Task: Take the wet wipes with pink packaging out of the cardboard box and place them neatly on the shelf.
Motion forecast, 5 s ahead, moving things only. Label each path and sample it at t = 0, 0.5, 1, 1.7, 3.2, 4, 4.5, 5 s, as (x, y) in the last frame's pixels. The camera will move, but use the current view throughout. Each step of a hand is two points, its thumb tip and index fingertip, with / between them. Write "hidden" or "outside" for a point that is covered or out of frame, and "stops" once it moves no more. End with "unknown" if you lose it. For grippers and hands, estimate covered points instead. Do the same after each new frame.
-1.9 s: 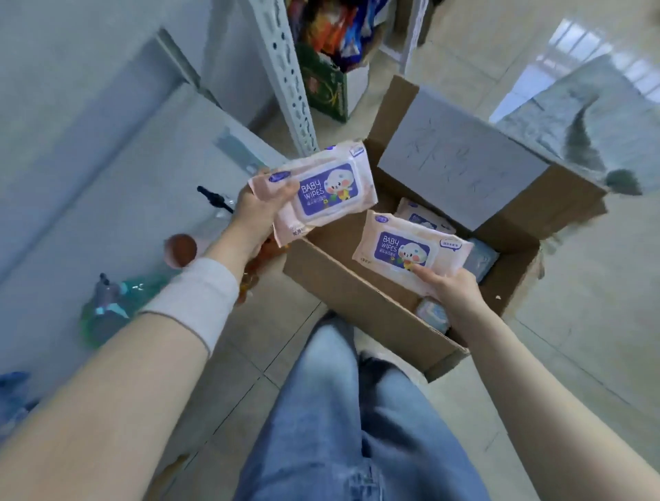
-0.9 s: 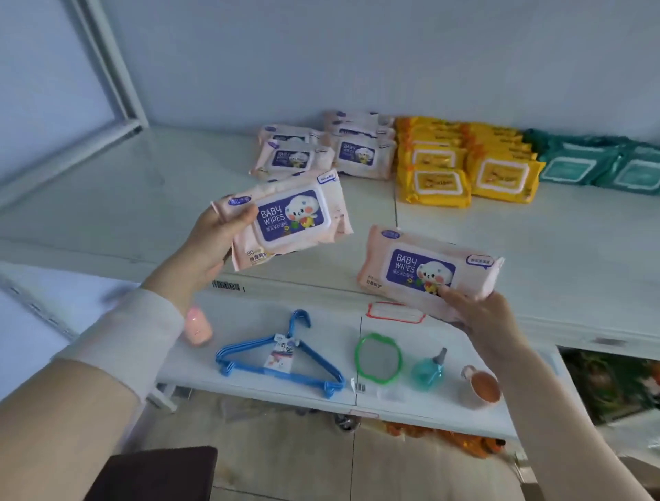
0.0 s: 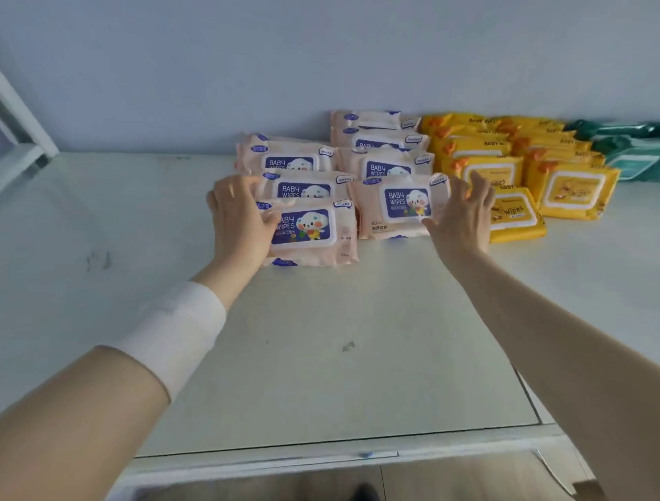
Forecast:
pink baby wipes pack: (304, 231) (283, 218) stops
pink baby wipes pack: (402, 206) (415, 200) stops
left hand: (274, 210)/(253, 181) (617, 320)/(613, 280) outside outside outside/(657, 490) outside outside outside
right hand: (428, 215)/(454, 172) outside outside outside outside outside outside outside

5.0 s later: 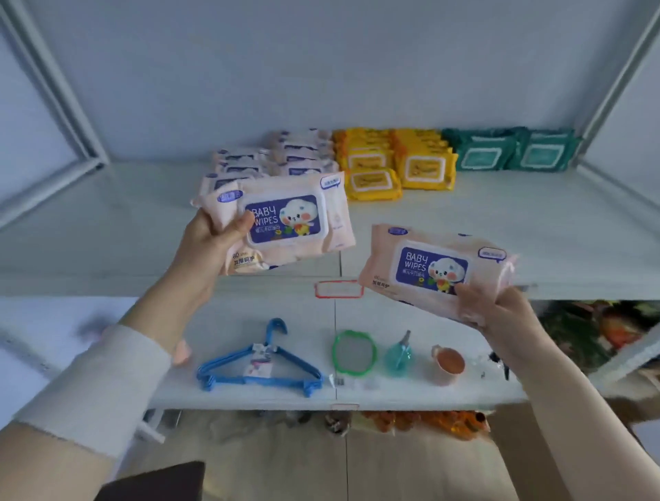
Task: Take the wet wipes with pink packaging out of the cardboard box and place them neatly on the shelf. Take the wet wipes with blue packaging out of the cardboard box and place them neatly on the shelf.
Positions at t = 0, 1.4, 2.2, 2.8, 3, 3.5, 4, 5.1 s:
pink baby wipes pack: (280, 220) (232, 201) stops
pink baby wipes pack: (435, 271) (308, 189) stops
left hand: (248, 215)/(245, 204) (367, 186)/(379, 171) outside outside outside outside outside outside/(569, 500)
right hand: (456, 285)/(451, 274) (417, 195)/(427, 169) outside outside outside outside outside outside

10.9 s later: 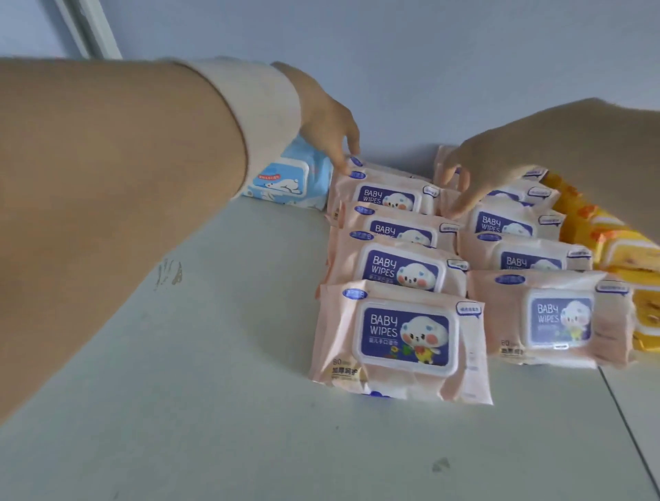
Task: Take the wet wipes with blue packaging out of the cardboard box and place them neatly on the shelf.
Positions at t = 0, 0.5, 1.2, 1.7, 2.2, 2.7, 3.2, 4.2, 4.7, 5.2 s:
pink baby wipes pack: (397, 230) (397, 230) (392, 234) (391, 233) (389, 230) (387, 227) (382, 214) (382, 185) (385, 185) (397, 168)
pink baby wipes pack: (386, 197) (386, 197) (386, 197) (386, 197) (386, 197) (386, 181) (391, 167) (405, 142) stops
pink baby wipes pack: (379, 172) (382, 177) (391, 178) (393, 163) (396, 141) (413, 131) stops

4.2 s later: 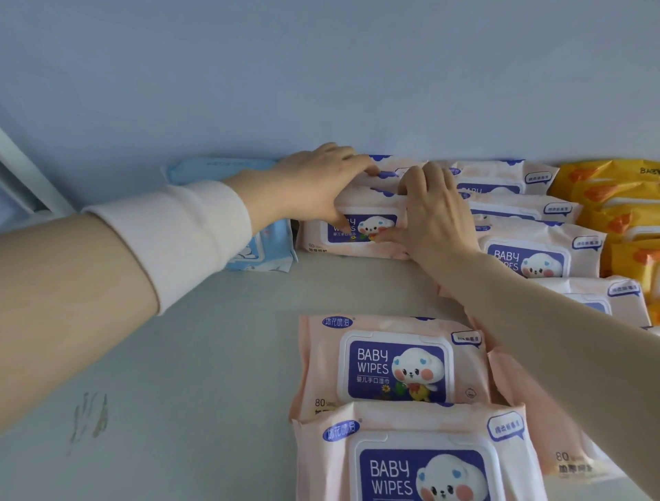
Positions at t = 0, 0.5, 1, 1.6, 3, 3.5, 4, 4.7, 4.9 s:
pink baby wipes pack: (394, 370) (394, 370) (384, 357) (369, 225) (391, 228) stops
pink baby wipes pack: (418, 465) (418, 465) (397, 436) (373, 297) (364, 258) (378, 273) stops
pink baby wipes pack: (359, 224) (362, 226) (373, 204) stops
pink baby wipes pack: (495, 177) (495, 177) (495, 177) (495, 177) (495, 177) (495, 177) (495, 177) (512, 172) (529, 156)
left hand: (349, 229)/(377, 170) (352, 234)/(370, 170) (401, 382)/(387, 313) (377, 240)/(365, 193) (335, 264)/(337, 187) (495, 245)/(487, 187) (492, 202)/(481, 173) (471, 163)/(477, 156) (489, 140)/(496, 136)
right hand: (379, 233)/(402, 185) (410, 240)/(433, 175) outside/(439, 387) (410, 318)/(429, 256) (394, 272)/(453, 219) unknown

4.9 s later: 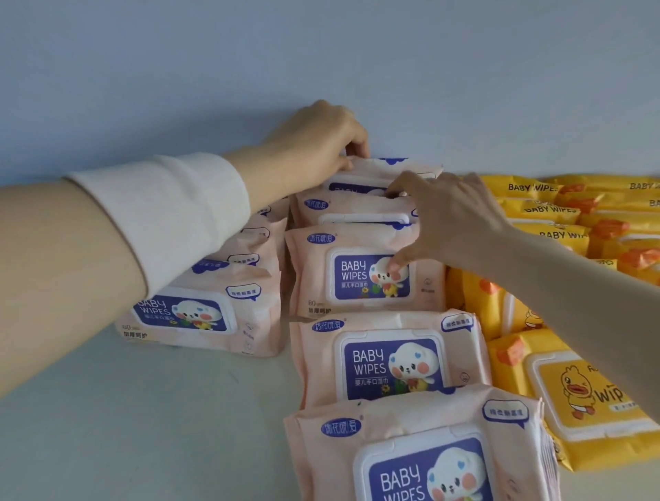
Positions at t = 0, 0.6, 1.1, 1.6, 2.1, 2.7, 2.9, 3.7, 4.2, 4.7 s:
pink baby wipes pack: (390, 361) (390, 361) (390, 361) (390, 361) (390, 361) (390, 361) (390, 361) (389, 364) (390, 275) (388, 249)
pink baby wipes pack: (423, 463) (423, 463) (423, 463) (423, 463) (423, 463) (423, 463) (423, 463) (422, 485) (393, 343) (371, 306)
pink baby wipes pack: (366, 271) (367, 275) (364, 258) (370, 266) (368, 267) (366, 247) (366, 247) (396, 222) stops
pink baby wipes pack: (356, 210) (361, 215) (367, 199) (372, 202) (379, 216) (377, 200) stops
pink baby wipes pack: (371, 176) (384, 190) stops
left hand: (350, 157)/(361, 152) (345, 207)/(351, 195) (353, 178)/(360, 168) (348, 178)/(350, 173) (353, 201)/(357, 200) (340, 244)/(355, 174) (343, 240)/(349, 178) (387, 351)/(362, 323) (369, 255)/(365, 256) (342, 306)/(358, 212)
right hand: (375, 268)/(389, 186) (386, 283)/(395, 203) (378, 269)/(388, 209) (384, 280)/(394, 230) (390, 279)/(389, 231) (382, 258)/(398, 193) (385, 257)/(409, 192) outside/(413, 364) (403, 356)/(423, 275) (395, 312)/(446, 242)

